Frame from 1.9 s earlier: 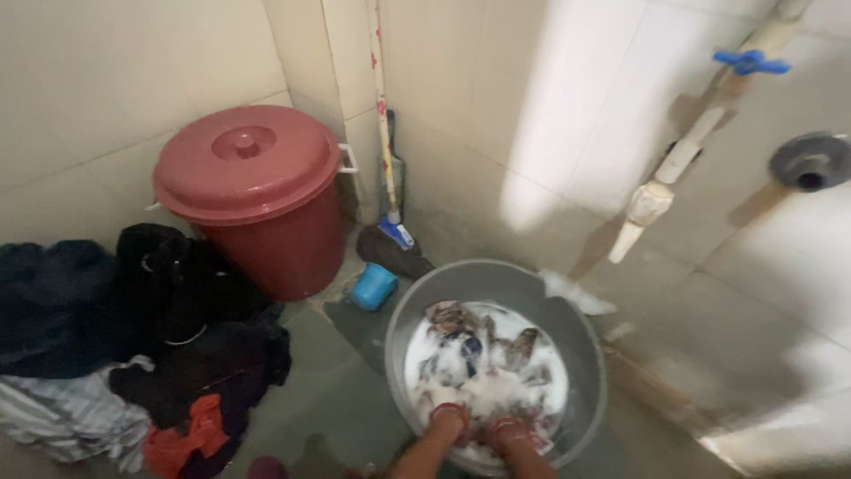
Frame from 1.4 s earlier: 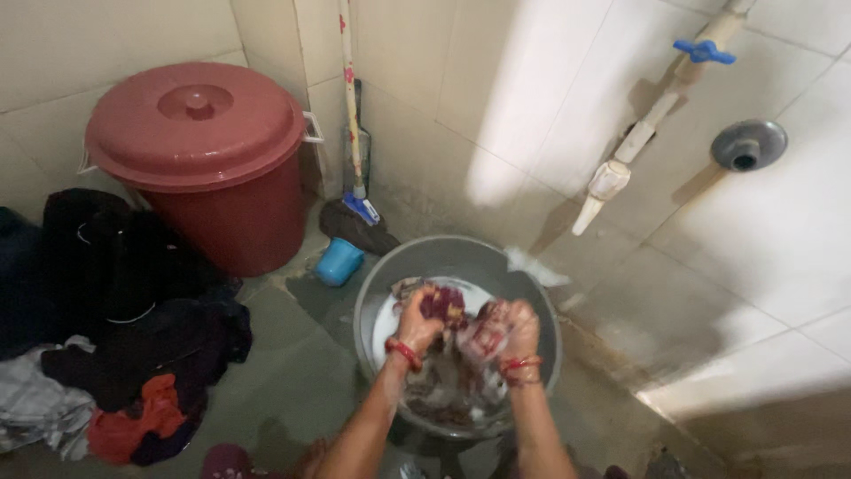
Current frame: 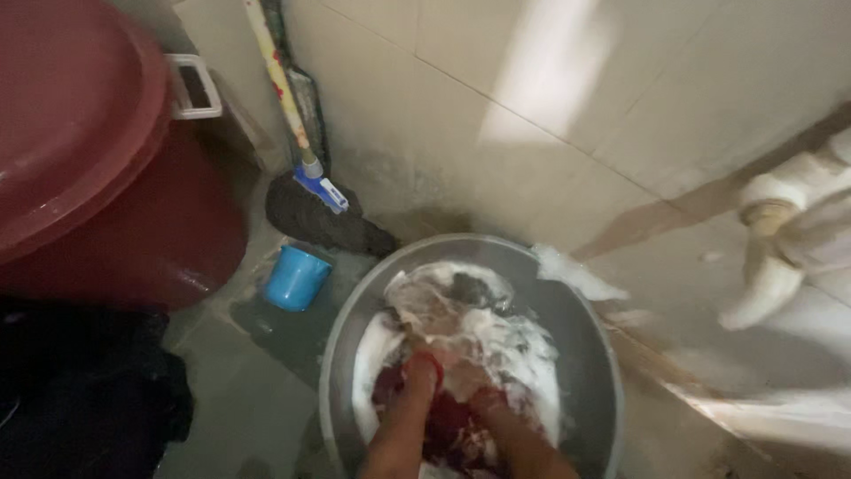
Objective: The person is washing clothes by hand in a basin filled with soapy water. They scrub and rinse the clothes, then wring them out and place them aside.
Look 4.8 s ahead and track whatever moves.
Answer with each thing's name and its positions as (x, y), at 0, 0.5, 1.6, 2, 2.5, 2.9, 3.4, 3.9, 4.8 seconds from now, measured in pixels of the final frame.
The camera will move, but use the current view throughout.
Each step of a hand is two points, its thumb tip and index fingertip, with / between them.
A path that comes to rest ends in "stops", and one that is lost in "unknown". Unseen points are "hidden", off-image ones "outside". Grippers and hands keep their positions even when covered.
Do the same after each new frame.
bunch of wet patterned clothes: (452, 386) (457, 402) (458, 376) (466, 364) (454, 364) (460, 359) (454, 355) (463, 379) (486, 370)
left hand: (454, 349)/(437, 332) (460, 363)/(451, 337) (449, 367)/(430, 348) (445, 345)/(427, 345) (451, 388)/(433, 398) (450, 390)/(437, 391) (423, 398)/(421, 390) (381, 353)/(388, 330) (378, 366)/(382, 341)
right hand: (441, 373)/(454, 340) (462, 384)/(469, 337) (460, 404)/(459, 363) (433, 472)/(429, 432) (451, 410)/(448, 380) (484, 467)/(479, 436) (466, 439)/(471, 415) (457, 425)/(461, 404) (459, 367)/(466, 366)

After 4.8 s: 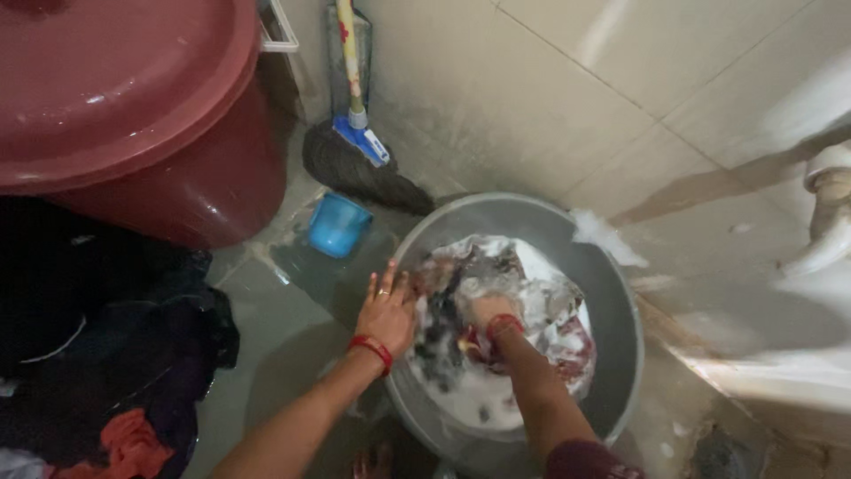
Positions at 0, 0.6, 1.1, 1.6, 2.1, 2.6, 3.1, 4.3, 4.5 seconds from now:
bunch of wet patterned clothes: (499, 326) (487, 324) (495, 328) (490, 336) (504, 329) (488, 338) (504, 332) (482, 344) (474, 341)
left hand: (410, 311)/(412, 291) (402, 317)/(401, 304) (402, 319)/(400, 312) (409, 313)/(410, 297) (402, 319)/(406, 307) stops
right hand: (473, 323)/(479, 322) (426, 322)/(428, 291) (431, 321)/(438, 311) (421, 295)/(436, 264) (419, 324)/(424, 314) (463, 281)/(471, 259) (419, 354)/(420, 319) (442, 335)/(448, 313) (448, 318)/(454, 304)

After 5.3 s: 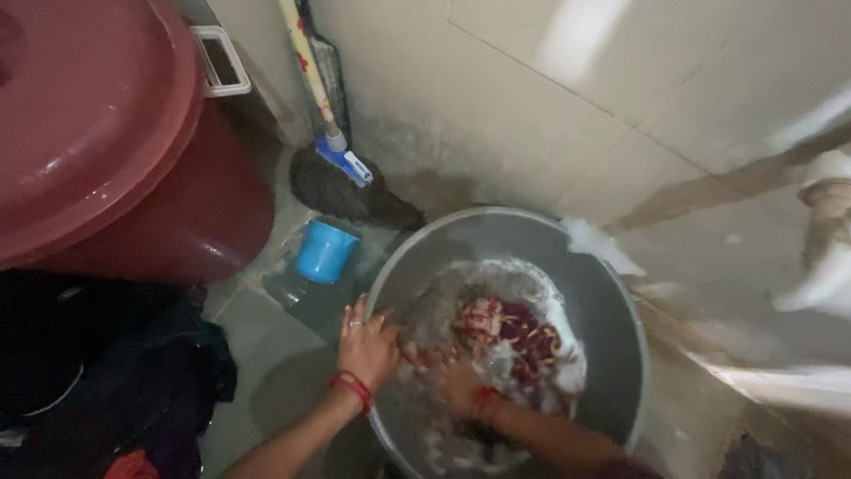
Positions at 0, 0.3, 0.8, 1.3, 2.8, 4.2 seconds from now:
bunch of wet patterned clothes: (492, 353) (500, 336) (475, 355) (481, 346) (484, 345) (481, 356)
left hand: (392, 343)/(397, 329) (391, 341)/(395, 324) (402, 342)/(400, 315) (496, 353)/(494, 326) (492, 331)/(492, 302) (504, 325)/(490, 310)
right hand: (424, 407)/(418, 361) (417, 345)/(421, 319) (487, 323)/(507, 292) (487, 357)/(490, 324) (469, 330)/(475, 321) (465, 396)/(470, 361)

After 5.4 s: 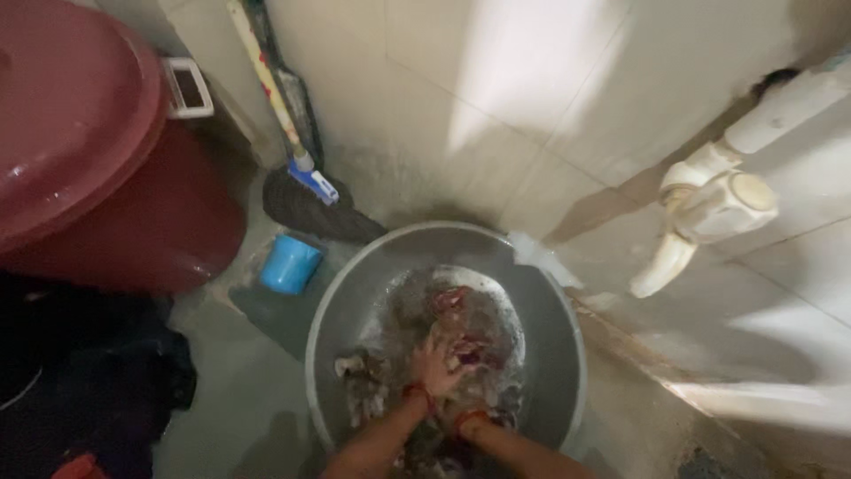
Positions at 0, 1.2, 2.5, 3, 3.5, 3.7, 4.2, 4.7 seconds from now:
bunch of wet patterned clothes: (445, 359) (450, 364) (440, 369) (440, 398) (436, 381) (432, 378) (435, 368) (427, 370)
left hand: (467, 360)/(442, 332) (434, 322)/(429, 325) (434, 362)/(439, 333) (434, 375)/(446, 349) (422, 366)/(424, 309) (430, 371)/(424, 342) (447, 336)/(434, 308) (427, 375)/(420, 349)
right hand: (431, 430)/(437, 393) (455, 304)/(461, 290) (460, 324)/(469, 306) (442, 397)/(453, 355) (448, 381)/(465, 351) (454, 359)/(477, 338) (451, 352)/(459, 344) (430, 361)/(446, 318)

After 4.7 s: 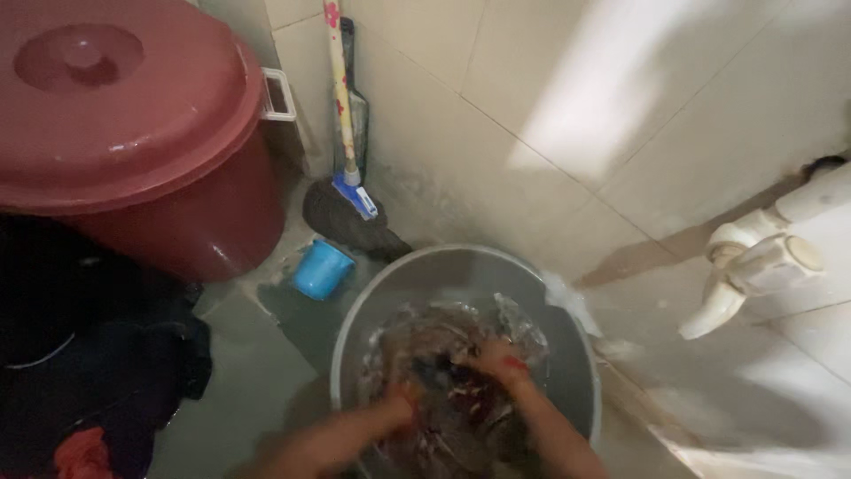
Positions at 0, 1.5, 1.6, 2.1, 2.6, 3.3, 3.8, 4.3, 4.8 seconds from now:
bunch of wet patterned clothes: (449, 379) (465, 370) (457, 369) (443, 384) (443, 379) (444, 379) (442, 363) (445, 367) (461, 364)
left hand: (450, 384)/(445, 358) (449, 391)/(433, 360) (447, 390)/(434, 359) (437, 333)/(427, 317) (424, 399)/(436, 344) (448, 400)/(438, 369) (441, 400)/(435, 383) (446, 345)/(450, 327) (479, 397)/(470, 370)
right hand: (455, 371)/(472, 332) (481, 334)/(497, 324) (472, 320)/(487, 309) (440, 451)/(439, 405) (446, 395)/(440, 367) (507, 386)/(494, 350) (429, 356)/(428, 333) (473, 319)/(478, 313) (494, 380)/(496, 378)

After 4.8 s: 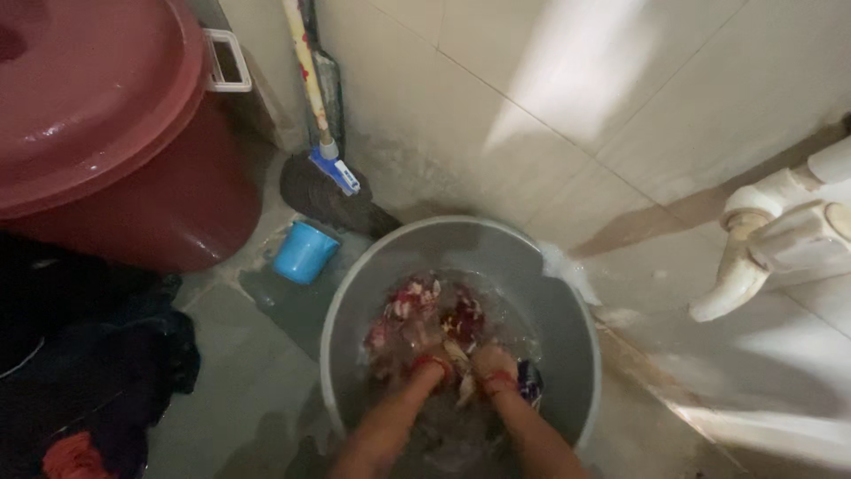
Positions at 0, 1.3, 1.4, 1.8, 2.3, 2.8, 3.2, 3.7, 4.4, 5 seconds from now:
bunch of wet patterned clothes: (445, 343) (442, 351) (443, 347) (457, 360) (465, 350) (470, 333) (460, 361) (445, 352) (469, 344) (443, 359)
left hand: (463, 377)/(454, 349) (340, 325)/(338, 279) (343, 327)/(339, 281) (344, 323)/(341, 281) (345, 319)/(342, 279) stops
right hand: (479, 356)/(481, 354) (483, 291)/(508, 287) (464, 278)/(493, 276) (392, 378)/(398, 355) (417, 409)/(410, 367) (412, 317)/(419, 308) (432, 401)/(426, 379) (402, 300)/(434, 279) (401, 376)/(406, 354) (455, 327)/(460, 311)

